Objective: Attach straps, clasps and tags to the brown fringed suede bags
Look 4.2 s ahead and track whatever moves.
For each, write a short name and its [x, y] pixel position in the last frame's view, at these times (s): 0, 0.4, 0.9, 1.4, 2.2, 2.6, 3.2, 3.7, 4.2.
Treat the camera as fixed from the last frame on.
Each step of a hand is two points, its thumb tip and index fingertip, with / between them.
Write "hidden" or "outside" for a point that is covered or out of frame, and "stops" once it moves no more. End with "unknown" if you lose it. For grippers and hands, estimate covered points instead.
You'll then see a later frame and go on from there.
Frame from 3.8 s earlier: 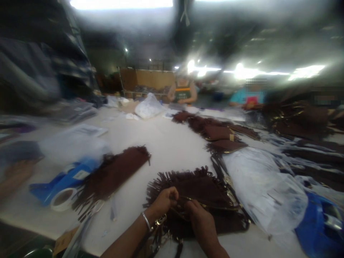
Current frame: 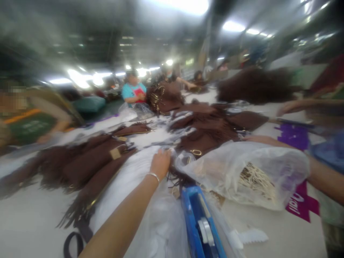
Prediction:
plastic-wrapped strap with gold clasp: [172, 155] [169, 158] outside hidden hidden hidden hidden hidden hidden
left hand: [166, 158]/[171, 152] [167, 161]/[168, 160] unknown

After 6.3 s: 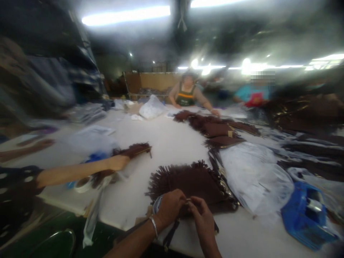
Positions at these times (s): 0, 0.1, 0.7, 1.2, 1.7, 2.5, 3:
plastic-wrapped strap with gold clasp: [161, 204] [160, 205] [160, 204] [160, 204] [160, 203] [171, 209] [178, 244]
left hand: [183, 200]/[185, 202] [183, 199]/[185, 202] [185, 201]/[185, 203] [186, 203]/[185, 204] [186, 205]/[186, 205] [170, 199]/[176, 190] [179, 235]/[176, 230]
right hand: [190, 203]/[191, 200] [191, 203]/[192, 199] [190, 202]/[192, 198] [189, 203]/[191, 199] [187, 203]/[192, 206] [199, 202]/[197, 202] [182, 251]/[178, 233]

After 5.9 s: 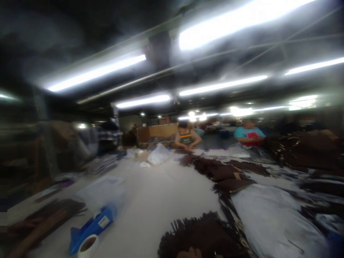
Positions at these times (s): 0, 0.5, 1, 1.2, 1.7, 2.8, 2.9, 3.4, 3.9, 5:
brown fringed suede bag: hidden hidden [204, 251] [209, 254] [208, 257] [204, 253] [200, 255] [200, 257] outside outside

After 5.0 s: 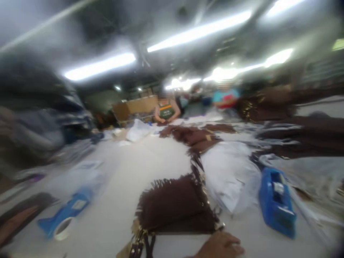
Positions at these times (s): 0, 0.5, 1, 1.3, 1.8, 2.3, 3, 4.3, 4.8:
small clear plastic sleeve: hidden hidden outside outside outside outside outside outside [139, 255]

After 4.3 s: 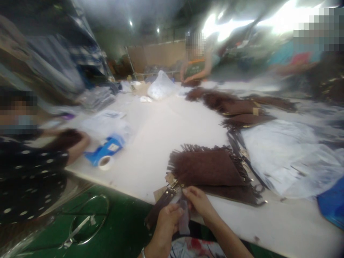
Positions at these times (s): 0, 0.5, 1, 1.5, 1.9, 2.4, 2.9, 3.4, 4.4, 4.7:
small clear plastic sleeve: [183, 216] [185, 206] [186, 201] [185, 197] [186, 200] [184, 198] [185, 199] [187, 199] [188, 201] [186, 198]
left hand: [185, 208]/[185, 206] [185, 196]/[184, 196] [181, 194]/[180, 191] [184, 194]/[184, 190] [186, 189]/[185, 193] [184, 189]/[182, 191] [181, 187]/[182, 190] [187, 189]/[185, 189] [186, 189]/[185, 192] [183, 186]/[184, 190]
right hand: [184, 189]/[186, 197] [189, 190]/[188, 196] [189, 194]/[190, 201] [189, 189]/[191, 196] [188, 192]/[190, 195] [187, 190]/[187, 195] [188, 189]/[190, 196] stops

